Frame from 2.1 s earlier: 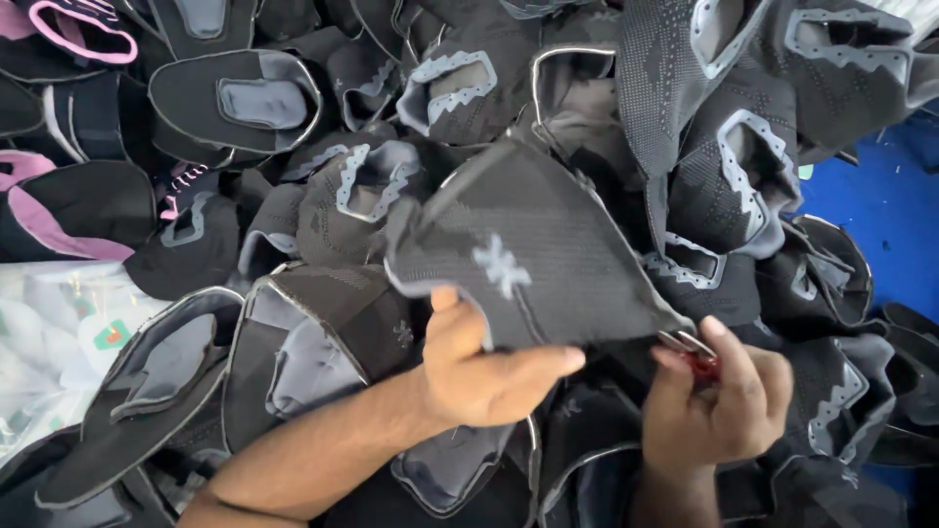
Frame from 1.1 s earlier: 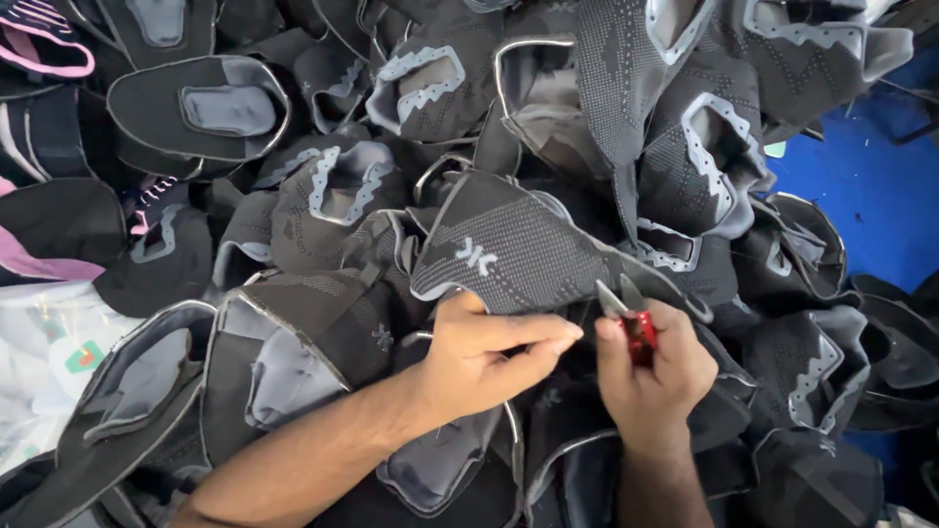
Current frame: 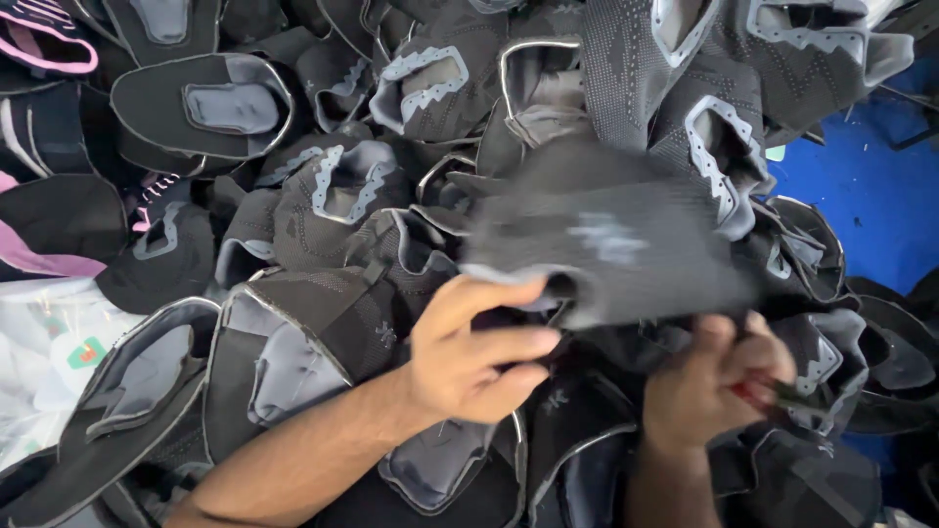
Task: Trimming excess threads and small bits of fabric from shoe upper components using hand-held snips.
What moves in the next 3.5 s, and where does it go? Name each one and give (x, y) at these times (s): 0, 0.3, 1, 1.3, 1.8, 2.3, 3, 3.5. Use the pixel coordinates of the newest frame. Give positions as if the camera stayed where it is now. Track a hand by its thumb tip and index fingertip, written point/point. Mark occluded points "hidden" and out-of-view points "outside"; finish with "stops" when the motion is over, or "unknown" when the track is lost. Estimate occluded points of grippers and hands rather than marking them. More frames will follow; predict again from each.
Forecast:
red-handled thread snips: (770, 396) (765, 371) (753, 318) (755, 317) (745, 343) (725, 307) (680, 307) (817, 351)
dark gray knit shoe upper: (616, 242) (781, 295) (601, 225) (599, 224) (492, 198) (509, 229) (521, 223) (639, 250)
left hand: (537, 361)/(540, 327) (497, 302)/(536, 220) (521, 277)/(553, 254) (521, 269)/(552, 245) (528, 312)/(572, 293) (531, 320)/(576, 323) (530, 322)/(566, 328) (544, 281)/(461, 193)
right hand: (692, 309)/(707, 358) (716, 315)/(713, 307) (691, 276)/(717, 324) (693, 275)/(716, 324) (705, 302)/(691, 324) (675, 280)/(688, 307) (626, 289)/(677, 247) (760, 313)/(808, 282)

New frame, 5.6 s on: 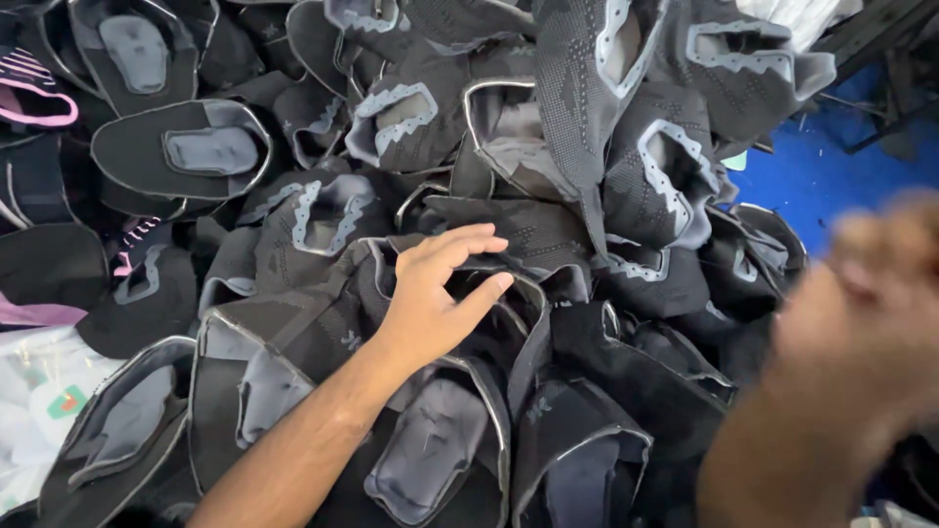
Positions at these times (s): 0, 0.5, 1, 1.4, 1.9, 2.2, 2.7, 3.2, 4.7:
red-handled thread snips: hidden (616, 45) (630, 188) (646, 349) (595, 263) (572, 284) (560, 286) (546, 288) (617, 314)
dark gray knit shoe upper: (599, 81) (557, 48) (521, 208) (446, 183) (379, 170) (345, 162) (440, 251) (400, 263) (476, 212)
left hand: (502, 280)/(496, 245) (500, 290)/(498, 253) (509, 303)/(481, 220) (488, 288)/(485, 269) (369, 206)/(434, 180) (352, 203)/(417, 200) (420, 295)/(475, 289) (434, 306)/(467, 309) (457, 276)/(465, 249)

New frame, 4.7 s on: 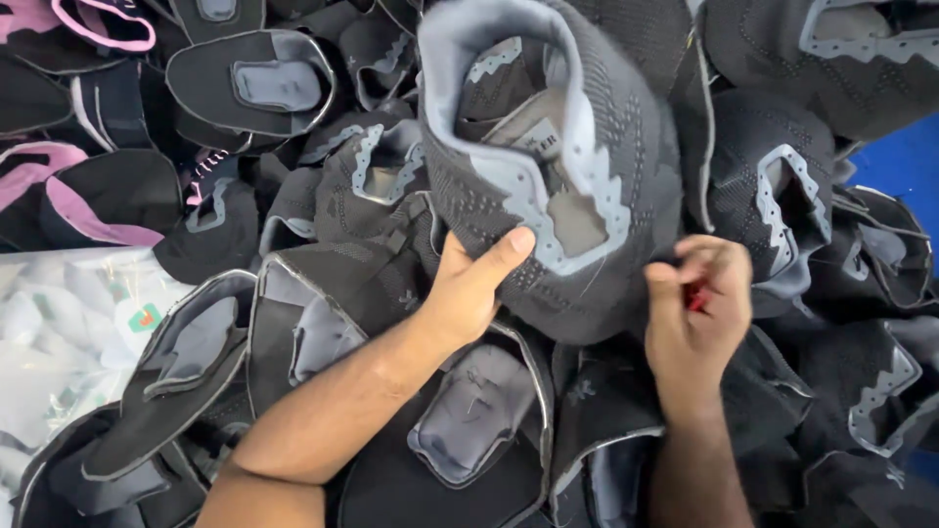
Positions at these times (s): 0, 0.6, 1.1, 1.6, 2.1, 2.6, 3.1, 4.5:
red-handled thread snips: (695, 298) (641, 277) (637, 285) (633, 293) (624, 294) (629, 290) (635, 282) (805, 243)
dark gray knit shoe upper: (550, 169) (528, 170) (539, 187) (555, 180) (529, 167) (539, 168) (551, 175) (747, 387)
left hand: (522, 237)/(533, 208) (519, 247)/(512, 206) (515, 247)/(516, 214) (571, 292)/(571, 253) (568, 281)/(563, 245) (575, 295)/(577, 261) (568, 305)/(572, 268) (545, 346)/(590, 258)
right hand: (662, 266)/(690, 282) (615, 284)/(645, 273) (650, 299)/(653, 294) (608, 298)/(637, 283) (598, 301)/(624, 286) (606, 300)/(629, 289) (634, 295)/(640, 298) (637, 303)/(655, 302)

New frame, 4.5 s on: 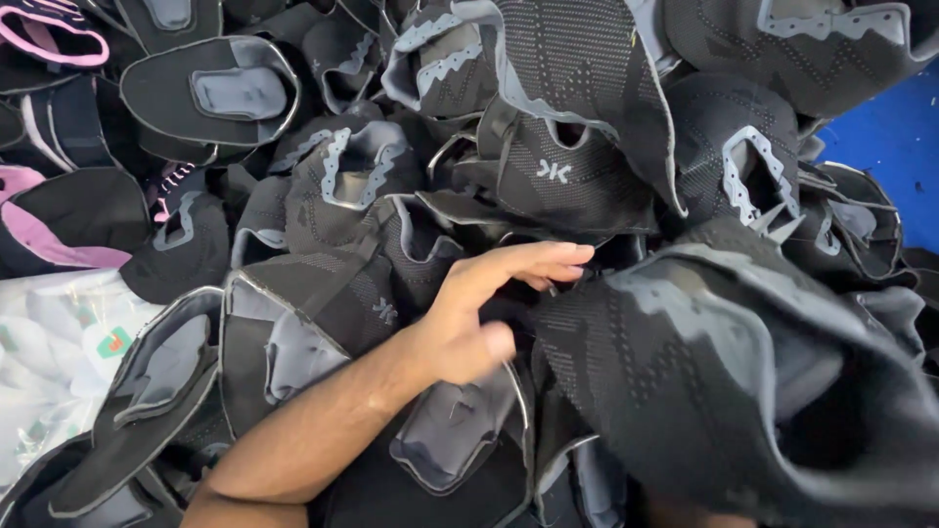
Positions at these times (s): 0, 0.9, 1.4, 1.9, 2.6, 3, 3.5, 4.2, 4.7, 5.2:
red-handled thread snips: (778, 227) (691, 302) (653, 315) (617, 361) (597, 266) (608, 278) (591, 299) (677, 307) (648, 292) (608, 299)
dark gray knit shoe upper: (726, 374) (491, 164) (537, 192) (541, 175) (490, 153) (552, 160) (524, 172) (532, 169) (566, 182) (516, 196)
left hand: (523, 347)/(564, 254) (511, 264)/(504, 213) (516, 291)/(525, 273) (522, 276)/(530, 252) (494, 237)/(498, 199) (511, 253)/(524, 222) (494, 266)/(521, 255) (508, 244)/(530, 213) (515, 297)/(532, 213) (491, 218)/(503, 192)
right hand: (616, 295)/(634, 293) (628, 270)/(675, 266) (618, 287)/(625, 287) (573, 338)/(570, 337) (573, 273)/(600, 262) (593, 283)/(604, 291) (558, 292)/(584, 276) (631, 279)/(654, 256) (607, 270)/(628, 276) (584, 309)/(607, 290)

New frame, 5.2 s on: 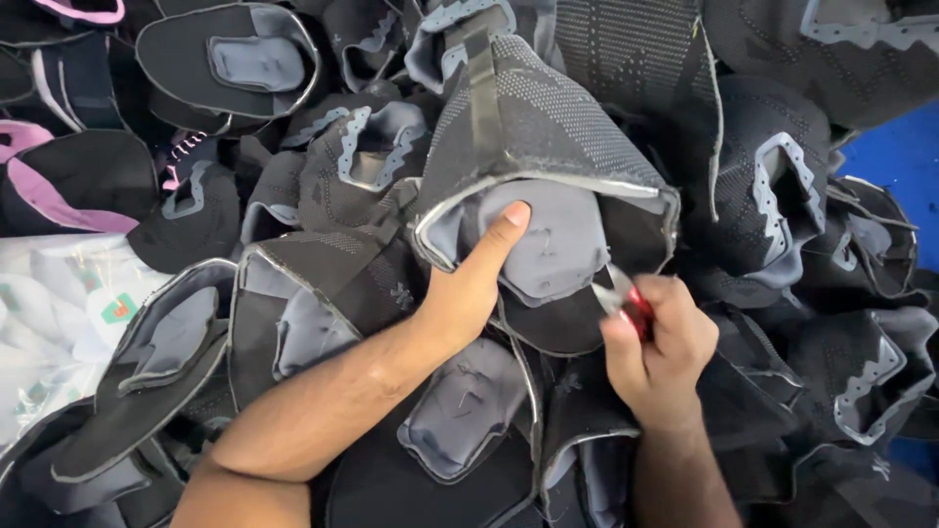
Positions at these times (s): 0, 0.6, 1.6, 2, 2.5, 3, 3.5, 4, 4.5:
red-handled thread snips: (628, 301) (610, 283) (624, 287) (617, 308) (618, 287) (611, 292) (615, 295) (625, 325) (610, 292)
dark gray knit shoe upper: (546, 191) (565, 183) (567, 182) (600, 195) (576, 190) (588, 194) (590, 198) (604, 213) (578, 192)
left hand: (520, 211)/(532, 186) (526, 227)/(541, 202) (529, 232)/(542, 214) (551, 265)/(547, 217) (515, 236)/(528, 207) (525, 249)/(544, 240) (526, 259)/(538, 253) (547, 279)/(562, 262) (522, 252)/(535, 235)
right hand: (603, 309)/(628, 292) (583, 292)/(615, 286) (600, 290)/(620, 298) (583, 293)/(601, 288) (591, 287)/(616, 293) (593, 293)/(606, 298) (588, 294)/(612, 305) (594, 302)/(605, 298) (587, 293)/(606, 303)

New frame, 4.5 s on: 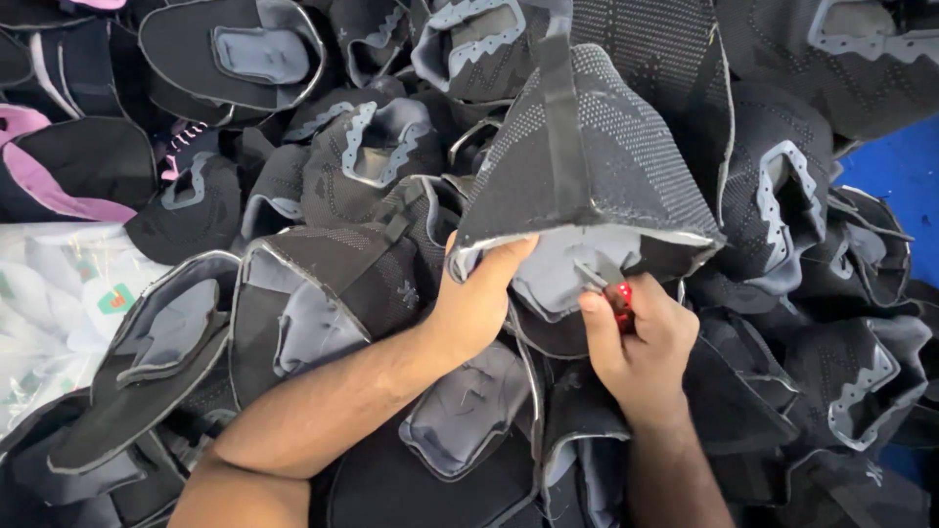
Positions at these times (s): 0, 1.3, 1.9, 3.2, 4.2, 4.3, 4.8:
red-handled thread snips: (613, 292) (718, 287) (742, 296) (607, 281) (664, 272) (629, 283) (660, 277)
dark gray knit shoe upper: (584, 191) (591, 187) (650, 189) (444, 144) (469, 144) stops
left hand: (526, 250)/(539, 233) (493, 234)/(566, 223) (599, 338)/(611, 269) (524, 231)/(503, 177) (529, 238)/(504, 170) (532, 238)/(506, 179) (525, 232)/(501, 165)
right hand: (591, 292)/(609, 302) (678, 265)/(675, 298) (703, 272)/(688, 286) (588, 285)/(614, 284) (653, 285)/(655, 294) (612, 286)/(634, 294) (640, 284)/(650, 285)

